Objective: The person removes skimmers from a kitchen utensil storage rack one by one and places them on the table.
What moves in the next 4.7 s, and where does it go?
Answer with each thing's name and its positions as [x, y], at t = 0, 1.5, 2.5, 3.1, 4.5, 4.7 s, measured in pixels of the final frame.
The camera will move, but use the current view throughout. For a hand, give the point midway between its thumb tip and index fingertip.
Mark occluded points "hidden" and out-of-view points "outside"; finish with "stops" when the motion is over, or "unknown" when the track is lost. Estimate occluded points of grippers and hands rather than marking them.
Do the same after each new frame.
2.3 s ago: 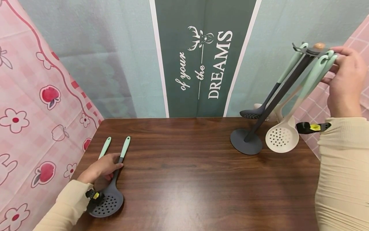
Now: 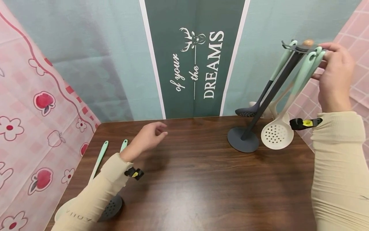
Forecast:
white skimmer with mint green handle: [286, 109] [286, 109] [284, 106] [280, 109] [276, 107] [275, 106]
left hand: [170, 131] [275, 100] [298, 98] [295, 100] [295, 94] [294, 94]

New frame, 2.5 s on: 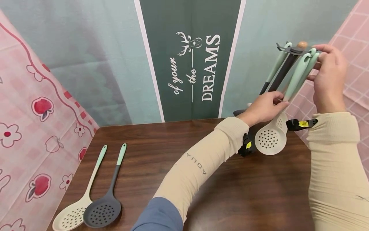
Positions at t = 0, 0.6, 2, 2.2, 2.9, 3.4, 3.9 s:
white skimmer with mint green handle: [281, 110] [277, 113] [272, 111] [271, 111] [265, 106] [241, 105] [215, 107]
left hand: [295, 102] [291, 104] [291, 99] [289, 99] [283, 92] [257, 91] [226, 96]

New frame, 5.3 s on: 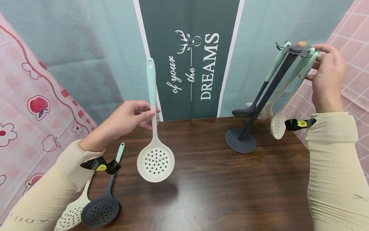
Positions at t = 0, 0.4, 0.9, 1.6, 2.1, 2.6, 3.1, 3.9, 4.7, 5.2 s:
white skimmer with mint green handle: [155, 130] [144, 142] [136, 153] [140, 170] [145, 177] [148, 180] [149, 181] [148, 177] stops
left hand: [158, 115] [147, 127] [139, 136] [146, 152] [151, 158] [154, 164] [155, 165] [153, 163] stops

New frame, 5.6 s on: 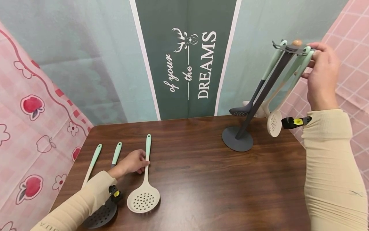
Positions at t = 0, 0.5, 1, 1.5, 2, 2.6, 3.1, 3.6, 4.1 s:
left hand: [150, 162] [149, 163] [148, 164] [147, 166] [154, 157] [177, 137] [210, 113] [233, 95] [248, 90]

